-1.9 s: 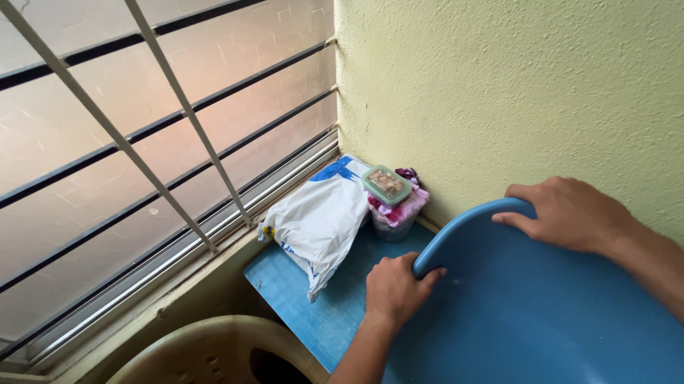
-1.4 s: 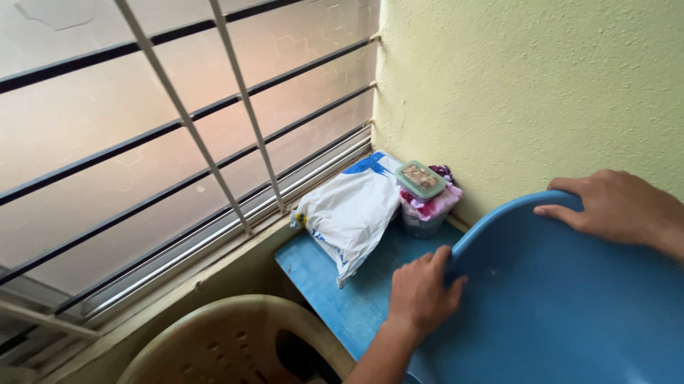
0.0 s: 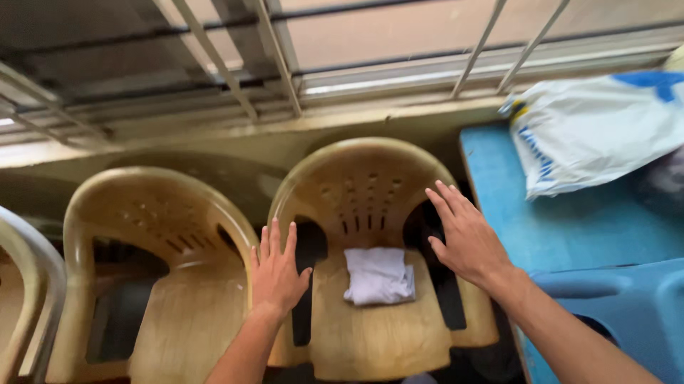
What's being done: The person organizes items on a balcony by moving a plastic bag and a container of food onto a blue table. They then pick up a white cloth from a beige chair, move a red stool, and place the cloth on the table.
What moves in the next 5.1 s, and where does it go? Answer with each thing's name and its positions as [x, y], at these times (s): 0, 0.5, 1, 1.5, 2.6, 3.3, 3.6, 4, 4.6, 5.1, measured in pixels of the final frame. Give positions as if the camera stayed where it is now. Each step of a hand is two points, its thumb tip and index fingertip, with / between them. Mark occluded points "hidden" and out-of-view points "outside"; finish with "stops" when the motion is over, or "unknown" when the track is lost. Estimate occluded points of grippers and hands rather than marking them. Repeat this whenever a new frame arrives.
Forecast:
left hand: [309, 273]/[291, 223] [303, 318]/[289, 269] [287, 321]/[283, 278] [294, 329]/[276, 286] [294, 302]/[245, 283] [299, 322]/[257, 287] [295, 324]/[257, 288] [301, 324]/[266, 288] [304, 306]/[290, 266] [307, 303]/[296, 272]
right hand: [432, 240]/[431, 189] [420, 278]/[408, 241] [437, 300]/[440, 292] [441, 307]/[444, 300] [432, 310]/[428, 296] [450, 317]/[443, 304] [451, 323]/[444, 312] [443, 309]/[441, 298] [387, 286]/[385, 268] [375, 287]/[366, 253]

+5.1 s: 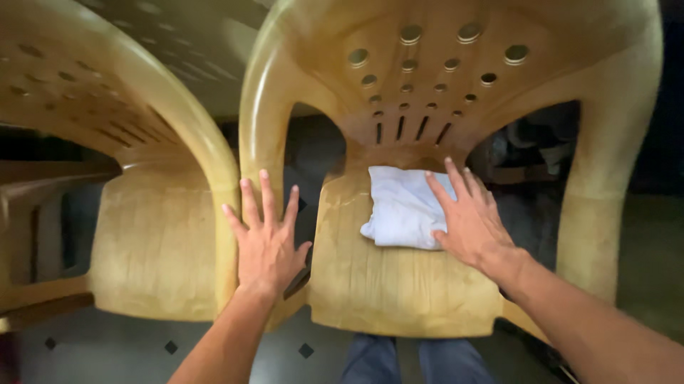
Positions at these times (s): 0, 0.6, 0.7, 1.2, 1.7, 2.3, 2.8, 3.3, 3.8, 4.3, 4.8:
white cloth: [410, 208] [410, 208] [418, 194] [432, 219] hidden hidden hidden hidden hidden hidden hidden
left hand: [309, 246]/[294, 187] [297, 224]/[290, 188] [296, 224]/[290, 190] [318, 226]/[310, 187] [501, 237]/[416, 102] outside unknown
right hand: [434, 235]/[429, 173] [412, 236]/[402, 186] [417, 233]/[402, 186] [428, 231]/[427, 206] [540, 184]/[533, 143] unknown

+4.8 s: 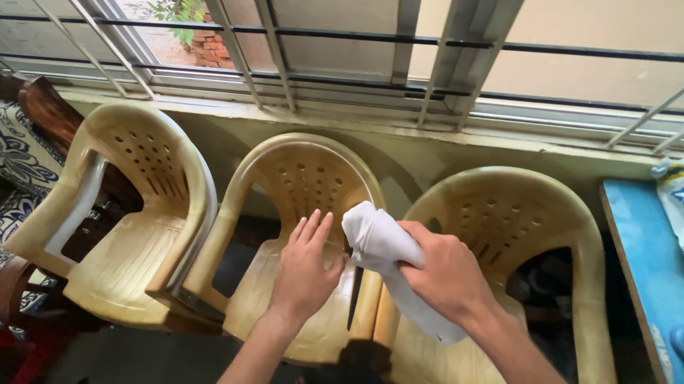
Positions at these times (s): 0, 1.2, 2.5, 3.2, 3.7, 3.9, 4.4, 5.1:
white cloth: [393, 261] [319, 255] [320, 260] [315, 273] stops
left hand: [343, 258]/[326, 214] [254, 246]/[255, 204] [274, 230]/[290, 214] [275, 240]/[268, 201] [269, 240]/[267, 197] [259, 235]/[256, 189] [250, 238]/[244, 192] [116, 324]/[78, 278]
right hand: [400, 266]/[394, 225] [293, 240]/[300, 216] [301, 233]/[330, 216] [289, 232]/[319, 189] [287, 231]/[310, 183] [288, 229]/[306, 182] [274, 227]/[288, 181] [129, 306]/[113, 236]

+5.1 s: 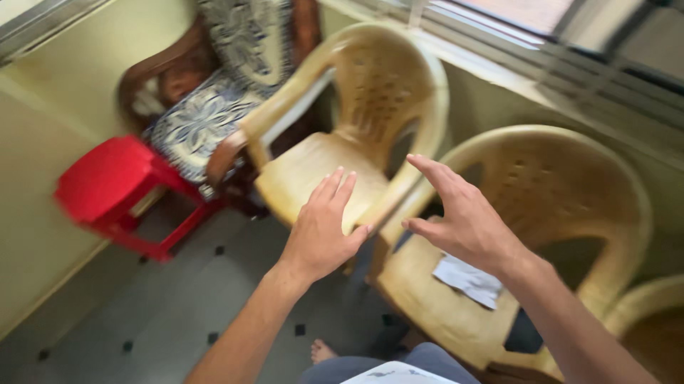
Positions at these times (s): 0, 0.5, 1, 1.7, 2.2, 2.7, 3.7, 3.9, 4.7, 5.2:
red plastic stool: [109, 183] [109, 183] [109, 183] [109, 183] [109, 183] [109, 183] [109, 183] [81, 180] [93, 189] [97, 188]
left hand: [367, 228]/[350, 174] [201, 327]/[108, 256] outside outside outside [29, 190]/outside [90, 206]/[54, 192] [90, 208]/[48, 200] [98, 218]/[58, 221] [95, 216]/[59, 221]
right hand: [405, 224]/[411, 154] [228, 298]/[197, 194] [12, 248]/outside outside outside [70, 160]/[50, 126] [134, 179]/[126, 154] [133, 181]/[138, 145] [135, 185]/[146, 152] [143, 181]/[156, 148]

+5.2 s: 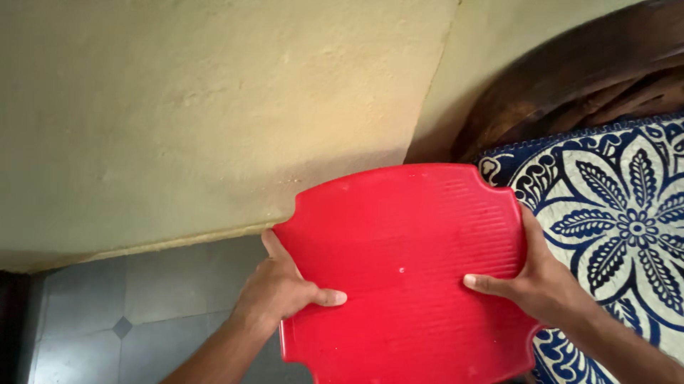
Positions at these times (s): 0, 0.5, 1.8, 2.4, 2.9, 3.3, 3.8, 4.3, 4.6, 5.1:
red plastic stool: [402, 273] [388, 280] hidden hidden hidden hidden hidden hidden hidden hidden
left hand: [341, 297]/[265, 234] [315, 306]/[239, 237] unknown

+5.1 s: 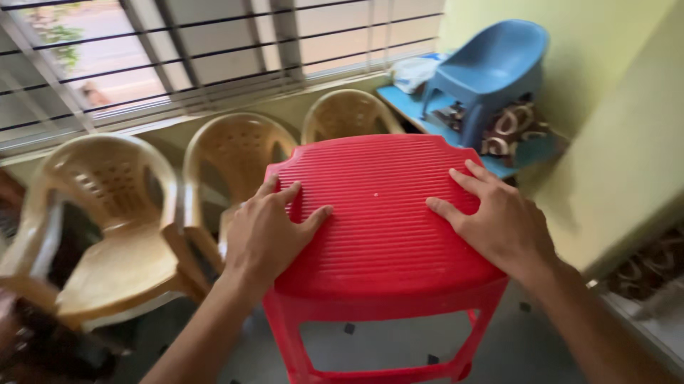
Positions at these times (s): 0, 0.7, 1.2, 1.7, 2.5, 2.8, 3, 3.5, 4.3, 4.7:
red plastic stool: [377, 212] [489, 164] [547, 169] [605, 188] [618, 208] [612, 217] [608, 220] [592, 239] [576, 261] [571, 263]
left hand: [329, 211]/[297, 184] [454, 149]/[434, 129] [516, 149]/[498, 129] [576, 166]/[559, 147] [596, 211]/[587, 179] [588, 221]/[584, 188] [583, 224]/[582, 194] [565, 244]/[570, 213] [550, 262]/[553, 238] [547, 265]/[554, 243]
right hand: [432, 204]/[458, 172] [539, 166]/[568, 152] [595, 179]/[628, 171] [654, 202]/outside [645, 235]/[676, 221] [632, 245]/[665, 230] [626, 247]/[659, 233] [608, 264]/[640, 254] [589, 283]/[618, 278] [578, 287]/[601, 276]

